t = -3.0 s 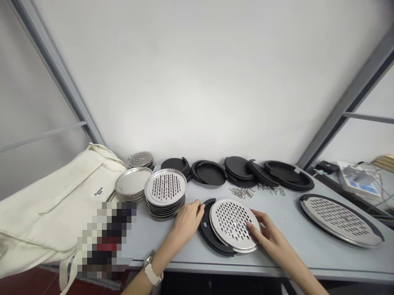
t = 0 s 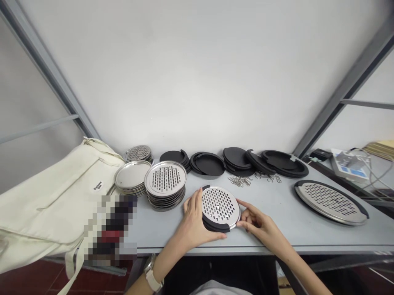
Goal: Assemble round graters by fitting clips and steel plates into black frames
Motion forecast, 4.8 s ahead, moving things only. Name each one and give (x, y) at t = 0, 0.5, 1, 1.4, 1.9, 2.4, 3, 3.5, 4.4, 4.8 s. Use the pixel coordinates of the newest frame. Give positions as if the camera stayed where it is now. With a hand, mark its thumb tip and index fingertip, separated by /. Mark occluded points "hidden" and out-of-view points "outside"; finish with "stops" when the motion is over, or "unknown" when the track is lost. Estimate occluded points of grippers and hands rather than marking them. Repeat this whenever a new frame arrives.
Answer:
left hand: (224, 239)/(202, 189) (224, 239)/(203, 189) (222, 237)/(212, 200) stops
right hand: (237, 220)/(235, 200) (238, 219)/(235, 201) (238, 219)/(236, 201) (235, 194)/(233, 181) (226, 167)/(223, 167) (231, 169)/(238, 173) (236, 177)/(238, 179) (263, 174)/(270, 179) (263, 179)/(259, 177) (259, 181)/(258, 183)

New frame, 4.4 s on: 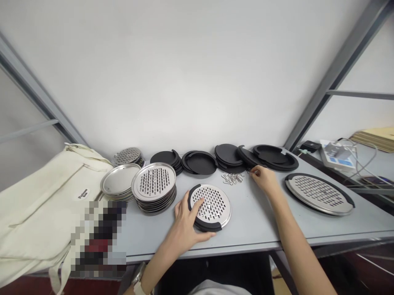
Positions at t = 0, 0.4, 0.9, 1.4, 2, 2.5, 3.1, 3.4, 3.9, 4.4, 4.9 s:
small metal wire clip: hidden (250, 176) (239, 174) (201, 181) (203, 179) (204, 180) (201, 183) (203, 183) (204, 180) (203, 181) (200, 178)
left hand: (211, 236)/(203, 200) (211, 235)/(203, 200) (210, 236)/(201, 199) (200, 184)/(201, 179) (200, 182)/(204, 181) (201, 183)/(204, 182) (198, 183)/(200, 185) (200, 185)/(202, 186) (210, 188)/(205, 188) (202, 185)/(203, 185) (201, 183)/(200, 185)
right hand: (254, 175)/(250, 173) (250, 177)/(249, 179) (237, 176)/(238, 178) (201, 181)/(205, 186) (203, 182)/(207, 187) (204, 183)/(205, 186) (202, 186)/(202, 187) (203, 187)/(204, 188) (202, 180)/(204, 183) (201, 179)/(202, 182) (208, 172)/(208, 174)

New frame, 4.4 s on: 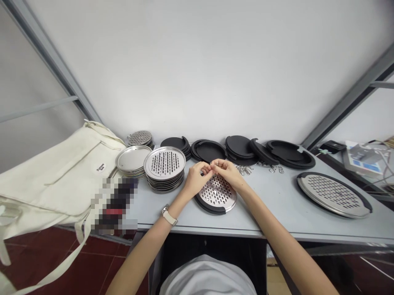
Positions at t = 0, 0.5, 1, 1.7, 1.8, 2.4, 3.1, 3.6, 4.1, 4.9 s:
left hand: (210, 171)/(211, 172) (209, 169)/(208, 171) (204, 164)/(208, 163) (207, 167)/(210, 168) (207, 167)/(210, 169) (207, 169)/(209, 171) (205, 170)/(206, 166) (207, 168)/(209, 167) (208, 169)/(211, 168) (208, 172)/(216, 169)
right hand: (210, 166)/(211, 168) (217, 159)/(217, 162) (211, 167)/(212, 169) (211, 168)/(211, 171) (211, 167)/(210, 171) (211, 170)/(210, 170) (213, 171)/(212, 172) (214, 173)/(212, 172) (214, 172)/(213, 172) (214, 172)/(215, 171)

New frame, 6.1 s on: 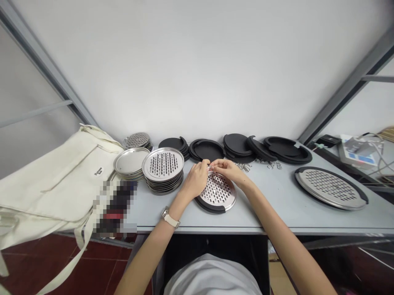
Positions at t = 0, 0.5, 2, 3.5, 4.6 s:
right hand: (211, 168)/(211, 167) (213, 169)/(213, 170) (216, 170)/(225, 174) (212, 170)/(214, 172) (216, 165)/(215, 165)

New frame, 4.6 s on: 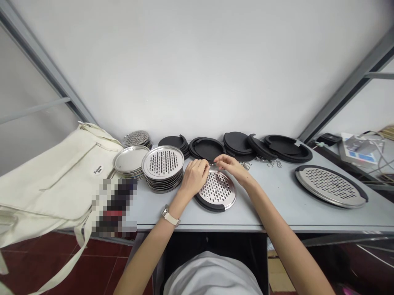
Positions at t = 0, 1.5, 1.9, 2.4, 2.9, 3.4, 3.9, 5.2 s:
round perforated steel grater plate: (216, 188) (216, 188) (216, 188) (215, 182) (216, 172) hidden hidden hidden
round black plastic grater frame: (214, 191) (214, 191) (214, 191) (213, 184) (212, 175) (212, 175) (215, 186) (211, 189)
small metal wire clip: (213, 165) (214, 158) (213, 164) (217, 162) (221, 159) (229, 157) (225, 162) (224, 171)
left hand: (208, 167)/(208, 169) (216, 181)/(220, 182) (223, 223)/(222, 195) (217, 203)/(214, 187) (210, 184)/(209, 174) (199, 165)/(198, 175) (197, 176)/(196, 175) (220, 179)/(216, 175)
right hand: (216, 163)/(215, 163) (216, 157)/(217, 161) (214, 162)/(217, 166) (218, 161)/(220, 164) (222, 156)/(224, 161) (228, 155)/(230, 158) (225, 161)/(228, 165) (225, 170)/(227, 176)

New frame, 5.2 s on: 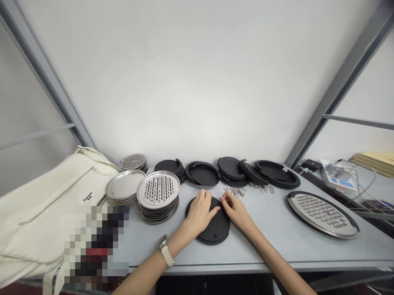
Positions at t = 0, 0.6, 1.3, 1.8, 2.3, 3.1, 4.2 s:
round black plastic grater frame: (208, 220) (200, 222) stops
small metal wire clip: (220, 198) (216, 201) (215, 207) (216, 208) stops
left hand: (217, 207)/(213, 203) (212, 216)/(212, 212) (213, 216)/(213, 206) (214, 215)/(213, 206) (214, 215)/(217, 208) (215, 215)/(220, 209) (216, 214)/(223, 204)
right hand: (221, 197)/(224, 203) (217, 200)/(222, 207) (217, 208)/(213, 208) (220, 214)/(212, 206) (221, 212)/(219, 217) (219, 209)/(224, 221) (221, 211)/(223, 221)

